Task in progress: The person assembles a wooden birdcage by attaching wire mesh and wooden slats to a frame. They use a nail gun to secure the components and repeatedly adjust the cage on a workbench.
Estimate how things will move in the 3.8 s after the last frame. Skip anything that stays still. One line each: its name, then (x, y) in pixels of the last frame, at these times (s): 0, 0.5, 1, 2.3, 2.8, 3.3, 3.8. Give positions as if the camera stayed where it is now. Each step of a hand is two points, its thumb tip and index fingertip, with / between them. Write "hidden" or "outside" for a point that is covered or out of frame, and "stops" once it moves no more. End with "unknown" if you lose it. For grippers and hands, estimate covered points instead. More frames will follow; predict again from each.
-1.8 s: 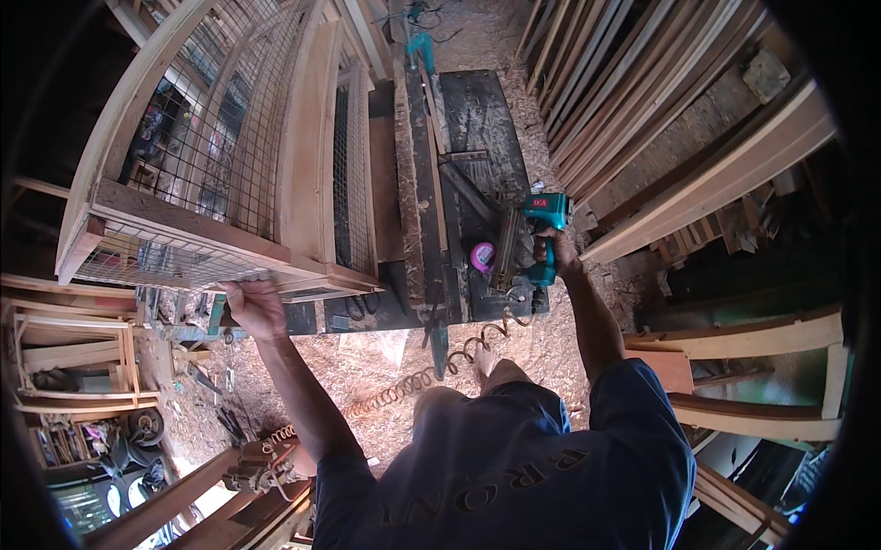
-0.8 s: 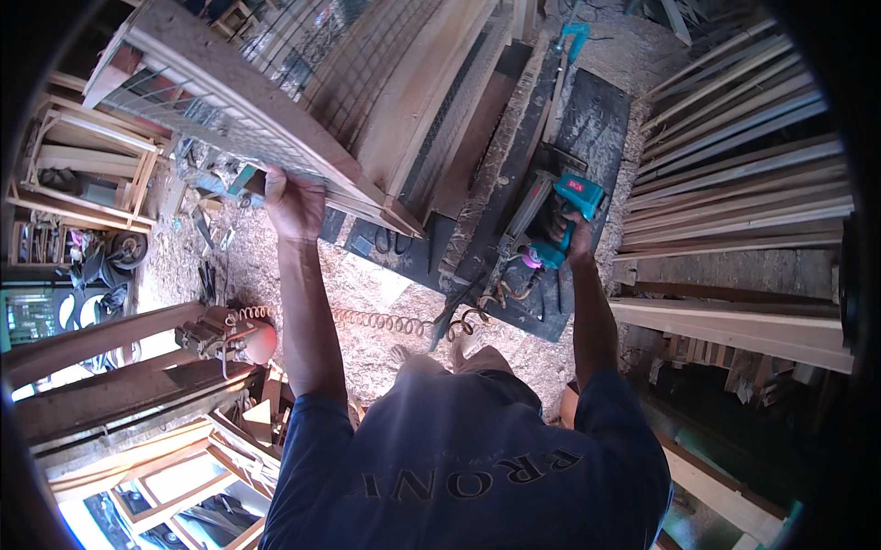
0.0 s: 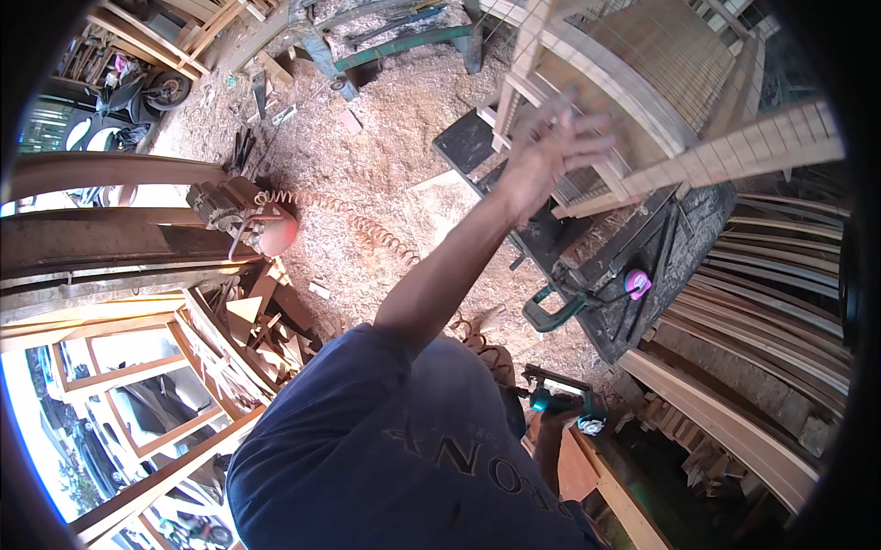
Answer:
teal pneumatic nail gun: (564, 400) (470, 317) (455, 216) (465, 187) stops
orange coiled air hose: (369, 228) (369, 228) (369, 228) (355, 232) (354, 234) (344, 272) (326, 293)
left hand: (568, 117)/(573, 101) (352, 353)/(351, 350) (343, 303)/(344, 303) (365, 244)/(365, 247) (346, 242)/(352, 236) (343, 284)/(349, 281) (321, 309)/(332, 309)
right hand: (581, 401)/(571, 398) (472, 312)/(472, 311) (449, 232)/(454, 225) (345, 205)/(339, 199) (362, 204)/(356, 202) (351, 239)/(344, 238) (344, 253)/(336, 256)

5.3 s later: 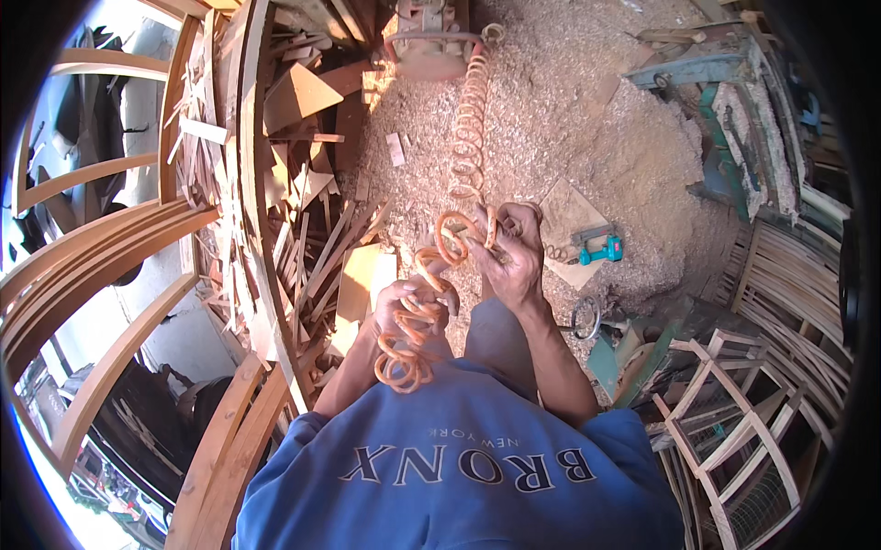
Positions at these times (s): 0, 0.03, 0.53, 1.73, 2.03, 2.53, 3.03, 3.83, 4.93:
orange coiled air hose: (434, 268) (437, 267) (475, 300) (348, 178) hidden hidden hidden hidden hidden
left hand: (405, 285)/(455, 266) (396, 287)/(458, 265) (479, 324)/(477, 262) (325, 167)/(317, 155) (407, 246)/(409, 241) (503, 203)/(501, 192) (501, 307)/(499, 295) (546, 309)/(542, 303) outside
right hand: (469, 239)/(475, 214) (473, 248)/(480, 221) (621, 264)/(639, 247) (459, 295)/(461, 280) (551, 327)/(557, 314) (698, 454)/(715, 448) (630, 457)/(628, 456) (631, 398)/(630, 399) (640, 438)/(636, 441)

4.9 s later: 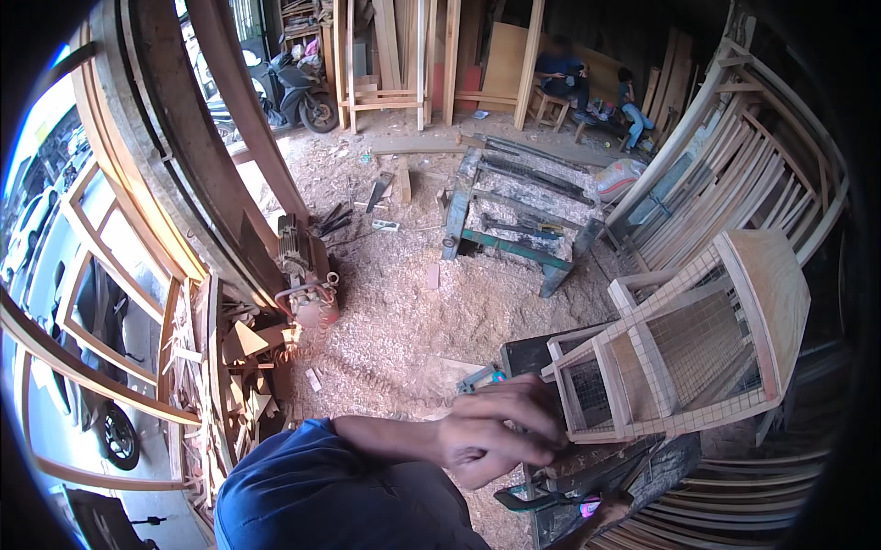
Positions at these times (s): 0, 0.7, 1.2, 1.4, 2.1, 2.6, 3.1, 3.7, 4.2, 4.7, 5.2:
thin wooden slat: hidden hidden (503, 293) (548, 277) (566, 415) (650, 405) (647, 413) (648, 417) (656, 421) (585, 503) outside
left hand: (527, 449)/(543, 464) (536, 390)/(543, 382) (458, 346)/(461, 340) (445, 370)/(437, 368) (569, 409)/(593, 410) (621, 378)/(615, 385) (628, 353)/(630, 345) (642, 350)/(637, 346) (647, 357)/(631, 362) (614, 498)/(621, 489) outside
right hand: (618, 488)/(620, 495) (581, 342)/(575, 336) (448, 265)/(452, 266) (474, 313)/(473, 305) (549, 494)/(565, 490) (667, 487)/(671, 485) (663, 454)/(672, 453) (662, 452)/(672, 455) (660, 436)/(670, 445) (584, 495)/(584, 509) outside

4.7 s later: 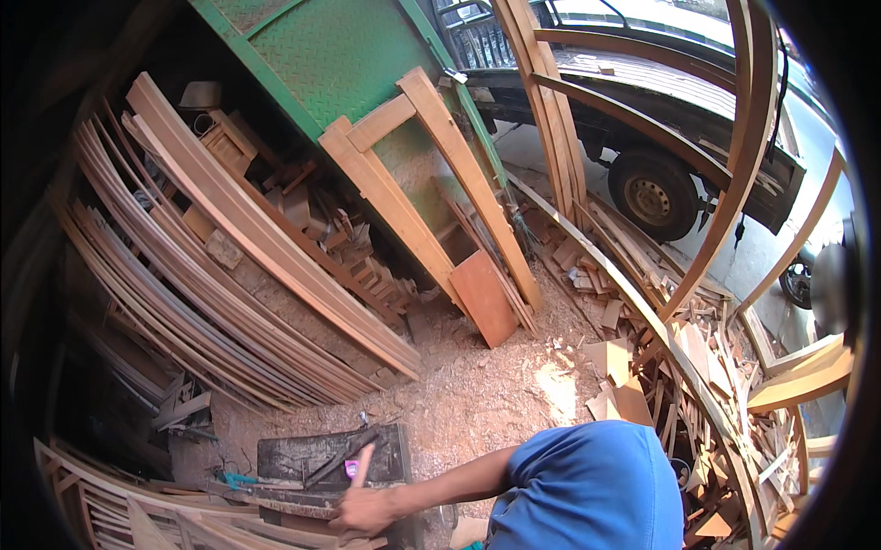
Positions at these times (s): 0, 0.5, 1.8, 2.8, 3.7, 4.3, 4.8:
thin wooden slat: (361, 474) (588, 345) (607, 350) hidden (374, 508) (339, 524) outside
left hand: (324, 512)/(321, 507) (429, 381)/(425, 386) (541, 289)/(537, 294) (461, 244)/(457, 238) outside outside outside
right hand: (346, 540)/(347, 523) (589, 356)/(595, 361) (590, 336)/(593, 339) (523, 287)/(523, 288) (393, 455)/(391, 463) (355, 471)/(343, 477) (294, 538)/(287, 530)

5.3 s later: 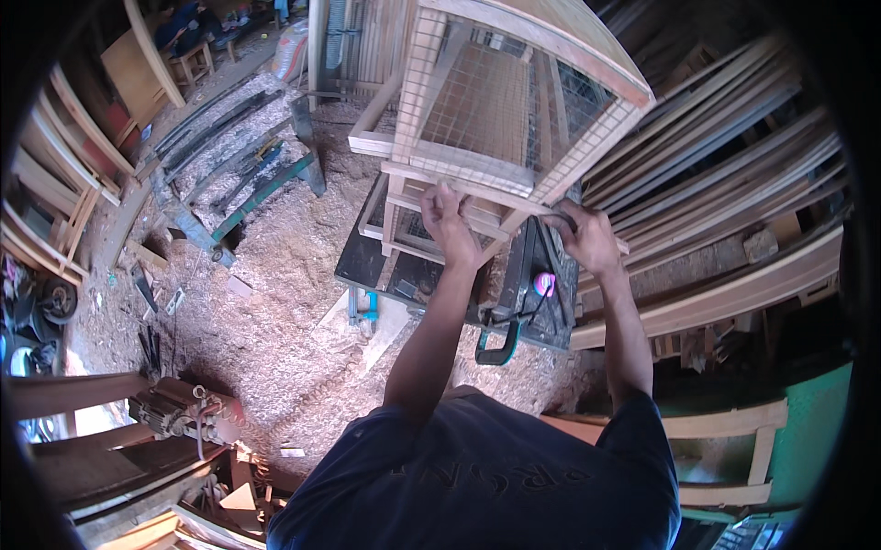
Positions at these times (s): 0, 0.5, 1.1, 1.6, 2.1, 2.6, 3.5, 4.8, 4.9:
thin wooden slat: (502, 198) (494, 289) (508, 166) (516, 197) (773, 497) (511, 191) (500, 184) stops
left hand: (436, 186)/(440, 183) (362, 270)/(387, 221) (439, 211)/(418, 188) (434, 178)/(425, 173) (427, 169)/(412, 166) (459, 172)/(433, 164) (445, 174)/(437, 165) (475, 165)/(453, 167) (474, 164)/(454, 166)
right hand: (549, 220)/(557, 212) (545, 306)/(544, 300) (576, 220)/(586, 218) (548, 233)/(547, 215) (751, 479)/(751, 470) (568, 230)/(572, 218) (562, 215)/(571, 210) (551, 216)/(554, 205) (552, 216)/(555, 204)

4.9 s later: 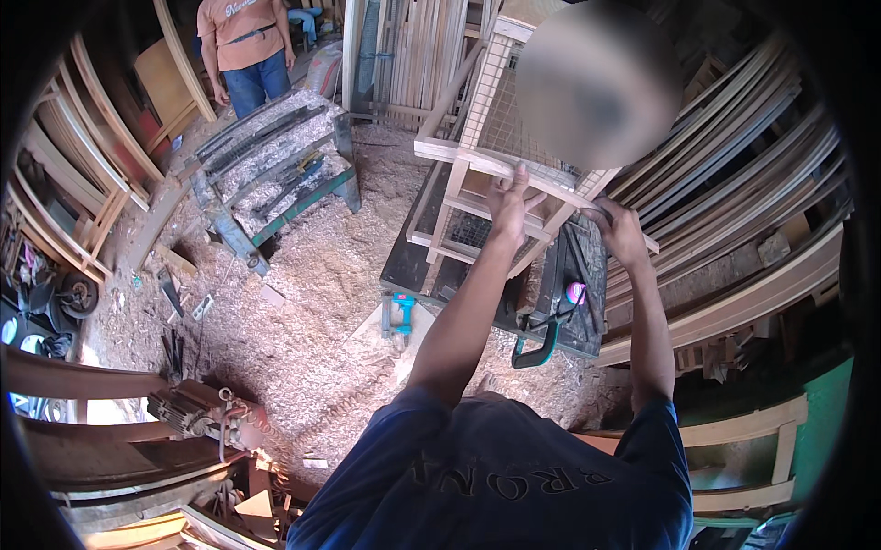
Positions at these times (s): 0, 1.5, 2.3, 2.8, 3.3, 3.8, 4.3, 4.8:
black pen: hidden hidden (494, 356) (631, 264) (626, 286) (621, 246) (626, 237) (631, 228)
left hand: (523, 165)/(500, 172) (510, 156)/(508, 155) (517, 166)/(503, 171) (512, 165)/(502, 172) (504, 163)/(497, 163) (501, 164)/(497, 168) stops
right hand: (588, 212)/(590, 203) (463, 357)/(468, 347) (503, 335)/(502, 332) (622, 236)/(616, 228) (609, 246)/(612, 239) (601, 206)/(600, 211) (608, 203)/(607, 203) (612, 192)/(602, 212)

